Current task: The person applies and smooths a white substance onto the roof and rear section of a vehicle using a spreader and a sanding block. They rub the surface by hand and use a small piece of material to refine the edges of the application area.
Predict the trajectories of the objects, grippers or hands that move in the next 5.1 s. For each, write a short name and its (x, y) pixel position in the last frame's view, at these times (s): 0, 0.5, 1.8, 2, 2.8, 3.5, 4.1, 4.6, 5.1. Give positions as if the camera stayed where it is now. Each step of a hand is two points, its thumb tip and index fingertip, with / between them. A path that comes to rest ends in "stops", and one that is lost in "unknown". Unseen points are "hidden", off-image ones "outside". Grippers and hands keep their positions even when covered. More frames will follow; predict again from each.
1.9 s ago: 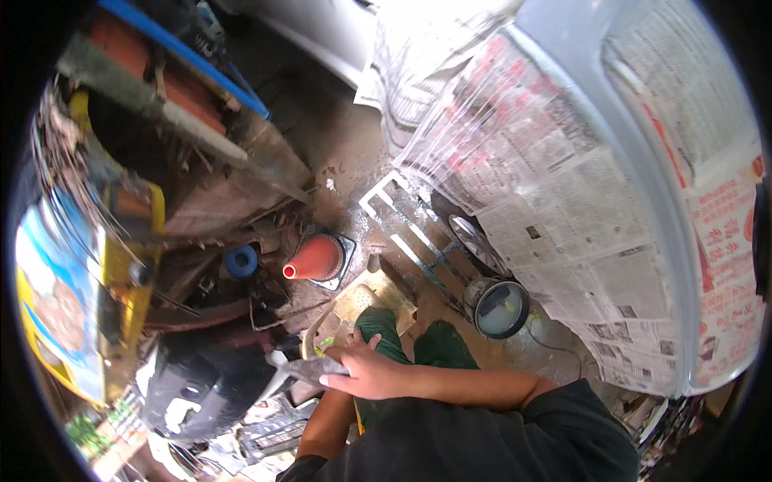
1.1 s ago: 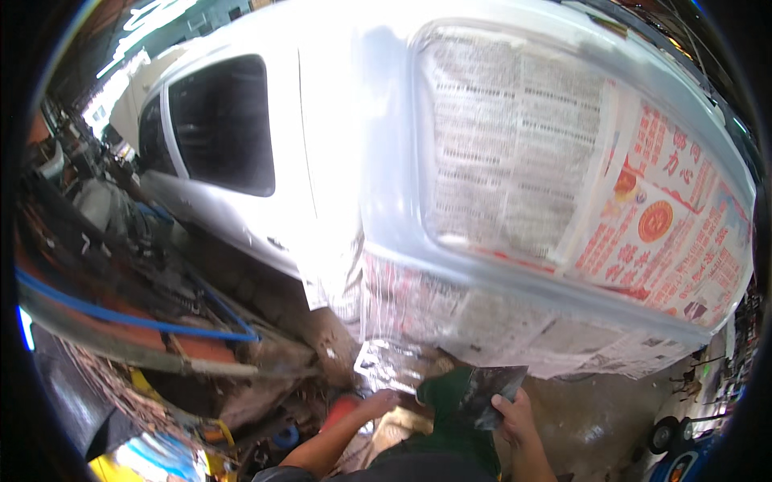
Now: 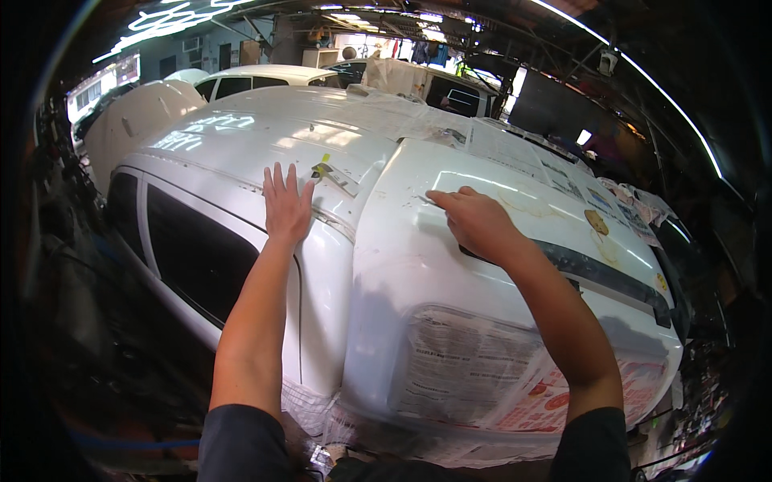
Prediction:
dark rectangular metal spreader: (431, 200) (401, 211) (436, 193) (438, 193) (436, 194) (439, 196) (434, 194) stops
right hand: (452, 214)/(439, 204) (418, 218)/(412, 214) (425, 187)/(427, 186) (426, 189)/(427, 186) (422, 189)/(418, 185) stops

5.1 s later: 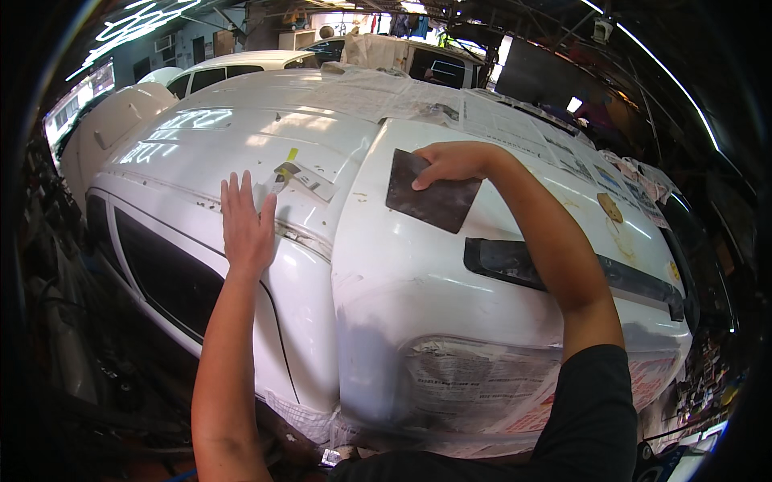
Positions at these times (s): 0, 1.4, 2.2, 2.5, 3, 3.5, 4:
dark rectangular metal spreader: (432, 193) (413, 179) (393, 177) (389, 179) (401, 183) stops
right hand: (419, 189)/(412, 181) (396, 173)/(397, 168) (378, 173)/(373, 166) (374, 173)/(372, 165) (383, 180)/(377, 173) (383, 178)/(378, 171) (376, 180)/(369, 174)

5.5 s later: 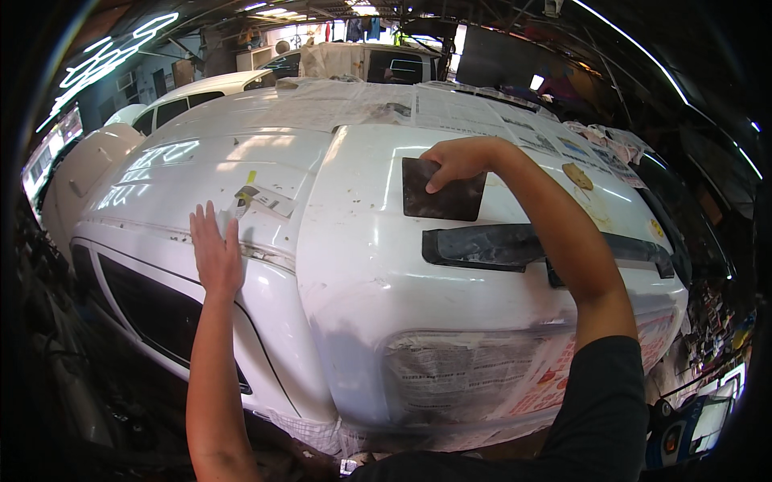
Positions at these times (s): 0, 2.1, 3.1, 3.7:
dark rectangular metal spreader: (443, 190) (401, 183) (391, 180) (397, 182)
right hand: (432, 193)/(424, 182) (383, 180)/(381, 163) (373, 179)/(371, 165) (379, 181)/(375, 166)

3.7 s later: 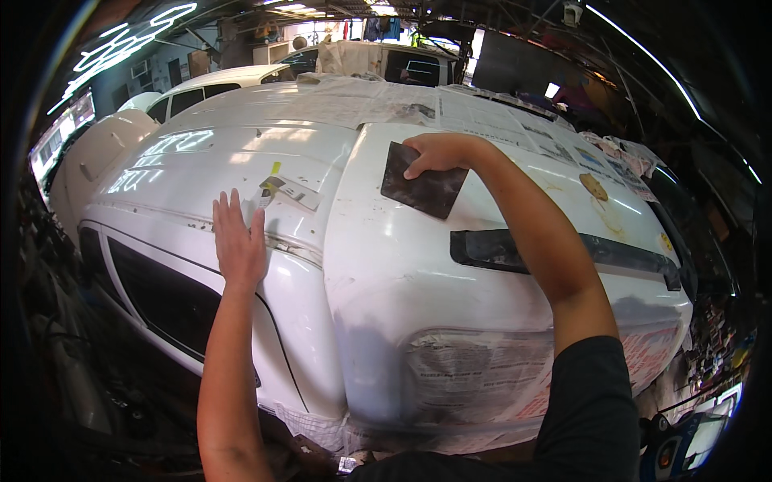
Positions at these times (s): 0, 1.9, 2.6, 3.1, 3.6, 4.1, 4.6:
dark rectangular metal spreader: (423, 182) (435, 190) (409, 175) (409, 174) (408, 182) (415, 174) (458, 100)
right hand: (407, 179)/(401, 165) (420, 186)/(412, 173) (398, 169)/(398, 157) (397, 168)/(398, 157) (398, 173)/(400, 165) (399, 169)/(401, 161) (466, 79)/(467, 74)

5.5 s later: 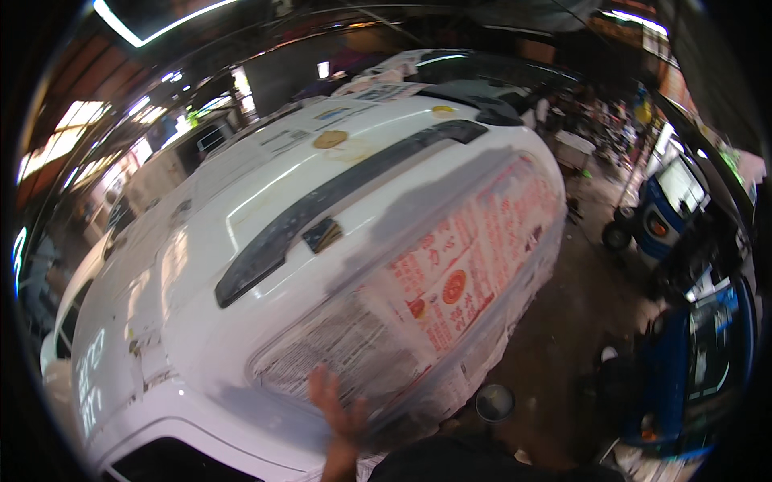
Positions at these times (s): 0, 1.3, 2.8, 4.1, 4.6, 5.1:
dark rectangular metal spreader: hidden (505, 479) (189, 469) (110, 364) stops
small dark sanding block: (322, 235) (322, 235) (322, 235) (324, 232) (371, 238) (502, 399)
left hand: (358, 397)/(328, 372) (271, 207)/(270, 191) (217, 478)/(201, 468) (327, 447)/(312, 439) (386, 436)/(383, 428) (452, 437)/(450, 435)
right hand: (500, 428)/(502, 422) (510, 480)/(516, 474) (378, 437)/(363, 431) (346, 251)/(335, 235) (395, 250)/(388, 242) (507, 390)/(500, 395)

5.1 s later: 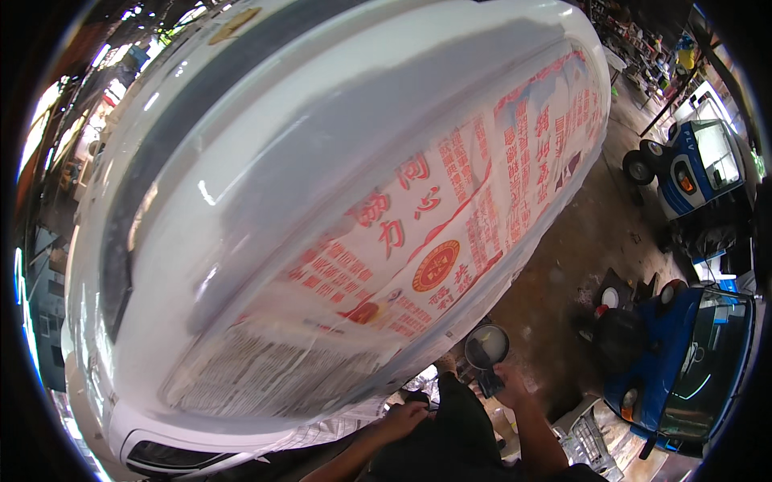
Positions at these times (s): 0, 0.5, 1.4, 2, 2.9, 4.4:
small dark sanding block: (489, 381) (487, 380) (483, 355) hidden hidden (118, 328)
left hand: (426, 413)/(425, 406) (461, 421)/(459, 408) (460, 411)/(460, 395) (396, 398)/(395, 394) (382, 404)/(379, 400) (126, 328)/(123, 328)
right hand: (496, 366)/(488, 370) (480, 381)/(484, 377) (482, 361)/(484, 359) (519, 373)/(527, 367) (541, 345)/(547, 336) (344, 424)/(318, 421)

